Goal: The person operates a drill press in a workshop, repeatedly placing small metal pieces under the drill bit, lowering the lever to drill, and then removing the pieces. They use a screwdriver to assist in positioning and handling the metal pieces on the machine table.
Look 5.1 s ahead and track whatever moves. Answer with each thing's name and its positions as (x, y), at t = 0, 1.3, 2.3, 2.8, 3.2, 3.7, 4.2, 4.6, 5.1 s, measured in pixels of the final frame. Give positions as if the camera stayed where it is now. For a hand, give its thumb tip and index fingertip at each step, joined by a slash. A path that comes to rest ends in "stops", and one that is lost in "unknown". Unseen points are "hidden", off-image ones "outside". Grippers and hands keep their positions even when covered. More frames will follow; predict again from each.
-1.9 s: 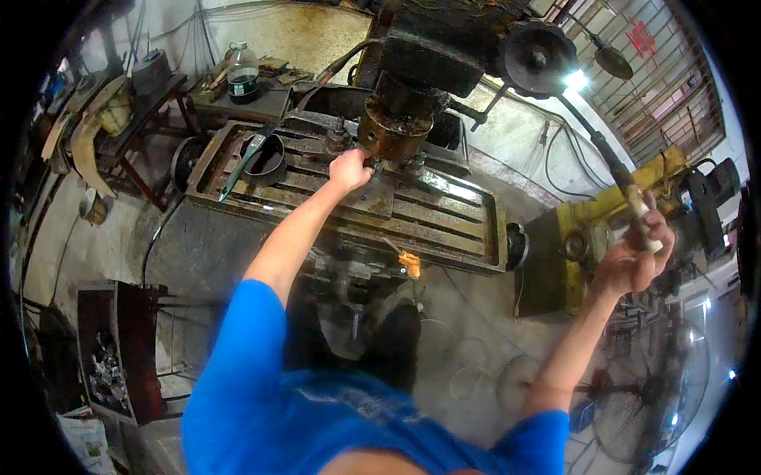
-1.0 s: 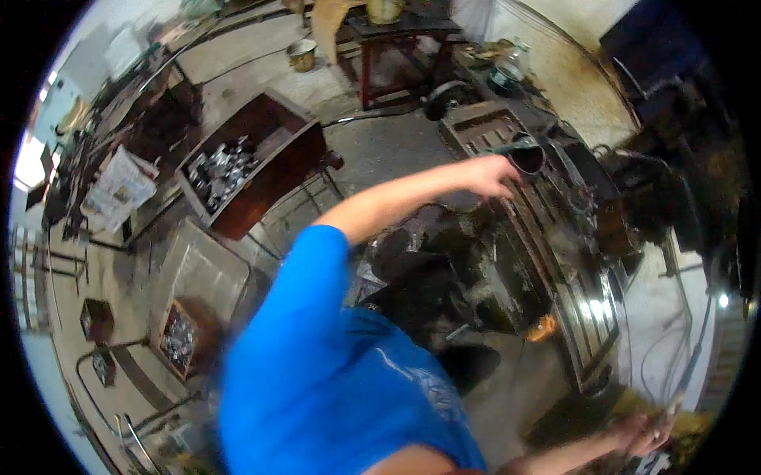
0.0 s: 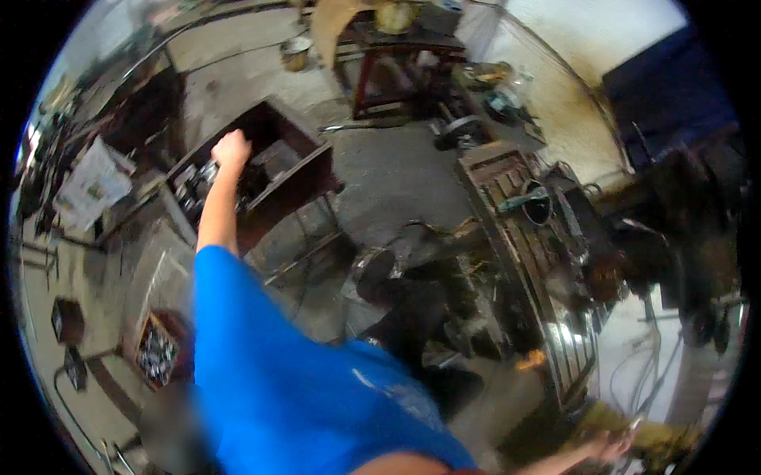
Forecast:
drill press feed lever with pale handle: (636, 422) (666, 409) hidden hidden hidden hidden hidden hidden hidden
orange-handled tool with metal shaft (air gun): (531, 359) (531, 359) (531, 359) (563, 370) (568, 308) (525, 383) (531, 350) (537, 357) (537, 357)
small metal piece: hidden (543, 266) (514, 269) (501, 280) (494, 287) (526, 299) (559, 280) (570, 274) (570, 273)
left hand: (247, 144)/(238, 143) (542, 277)/(555, 256) (516, 257)/(515, 257) (498, 277)/(500, 274) (496, 278)/(494, 279) (535, 299)/(528, 297) (552, 282)/(561, 273) (559, 283)/(566, 275) (564, 279)/(569, 268)
right hand: (626, 430)/(633, 428) (651, 440)/(653, 435) (508, 369)/(512, 358) (541, 383)/(553, 362) (558, 323)/(558, 326) (511, 406)/(513, 404) (523, 359)/(526, 354) (529, 397)/(531, 388) unknown

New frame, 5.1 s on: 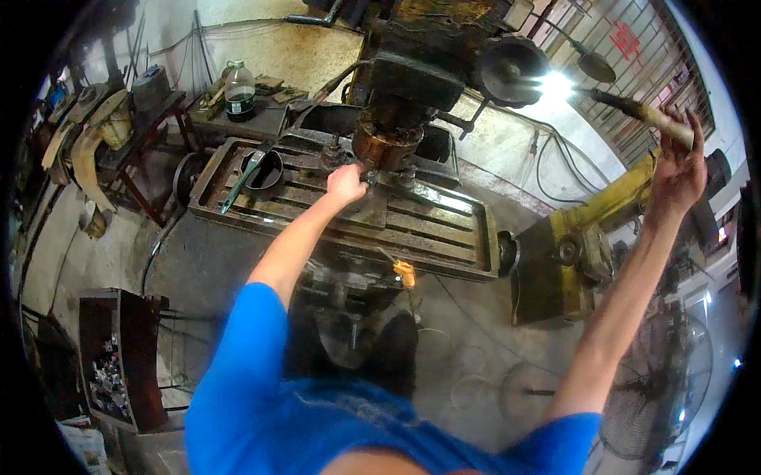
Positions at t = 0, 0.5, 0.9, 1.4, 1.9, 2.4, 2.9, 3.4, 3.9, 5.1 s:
drill press feed lever with pale handle: (644, 113) (582, 181) (578, 183) (568, 187) (573, 180) (571, 190) (558, 197) (546, 199) (553, 197) (625, 123)
green-handled brush: (243, 179) (243, 179) (243, 179) (243, 179) (252, 175) (341, 182) (339, 192) (348, 203) (350, 202) (355, 185)
left hand: (364, 187)/(361, 174) (361, 186)/(349, 179) (358, 187)/(350, 178) (304, 180)/(302, 155) (247, 190)/(248, 184) (333, 187)/(331, 181) (326, 200)/(327, 195) (332, 215)/(332, 209) (333, 217)/(335, 202) (342, 204)/(344, 191)
right hand: (698, 155)/(690, 117) (604, 236)/(605, 227) (598, 241)/(597, 230) (590, 247)/(588, 237) (587, 238)/(593, 223) (579, 248)/(584, 234) (563, 254)/(567, 244) (552, 257)/(553, 251) (555, 257)/(560, 243) (669, 139)/(664, 128)

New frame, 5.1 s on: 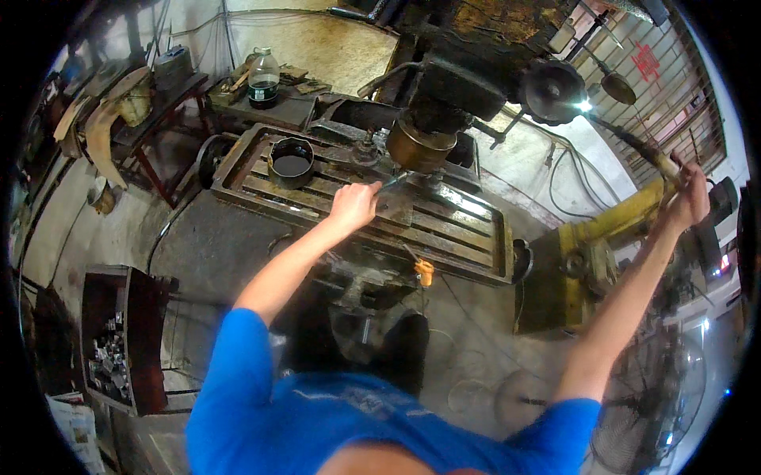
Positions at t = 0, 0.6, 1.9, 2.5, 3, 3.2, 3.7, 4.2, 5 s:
drill press feed lever with pale handle: (652, 154) (662, 137) stops
orange-handled tool with metal shaft (air gun): (423, 271) (423, 271) (408, 207) (425, 254) (335, 319) (342, 307) (346, 314) (310, 318) (420, 320)
green-handled brush: (391, 182) (291, 149) (283, 167) stops
small metal piece: hidden hidden (152, 245) (262, 259) (255, 273) (150, 273) hidden hidden hidden
left hand: (375, 198)/(378, 186) (280, 173)/(283, 156) (160, 245)/(152, 234) (267, 270)/(266, 251) (264, 287)/(265, 272) (155, 280)/(151, 266) (130, 309)/(129, 305) (112, 272)/(108, 269) (351, 221)/(349, 229)
right hand: (689, 174)/(686, 164) (508, 284)/(508, 268) (411, 227)/(420, 226) (430, 284)/(439, 282) (361, 339)/(361, 335) (362, 331)/(357, 324) (365, 335)/(363, 328) (339, 345)/(341, 334) (429, 354)/(425, 347)

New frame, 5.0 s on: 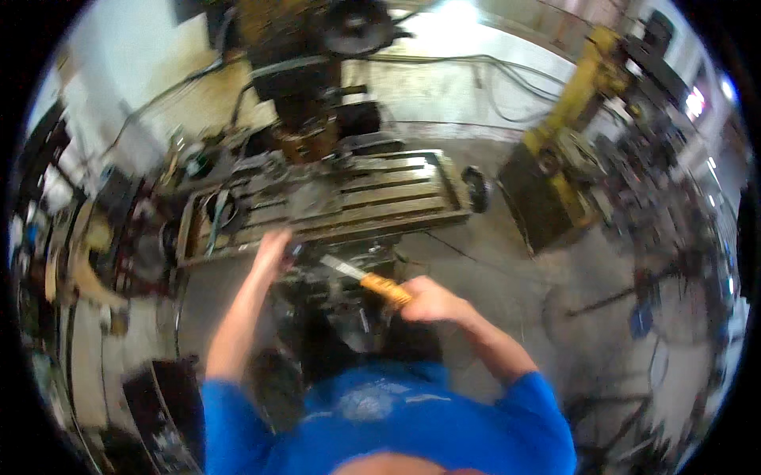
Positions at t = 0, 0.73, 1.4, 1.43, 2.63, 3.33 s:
drill press feed lever with pale handle: outside outside outside outside (462, 83) (460, 95)
orange-handled tool with metal shaft (air gun): (383, 287) (369, 227) (374, 240) stops
small metal piece: (294, 249) (304, 197) (310, 177) (311, 176) (311, 178) (272, 211)
left hand: (290, 233)/(294, 240) (299, 202)/(302, 187) (313, 184)/(304, 175) (313, 183)/(304, 175) (314, 183)/(302, 182) (276, 215)/(274, 203)
right hand: (408, 315)/(404, 310) (385, 241)/(377, 237) (446, 205)/(436, 195) (459, 182)/(447, 169) (515, 145)/(521, 130) (503, 155)/(506, 142)

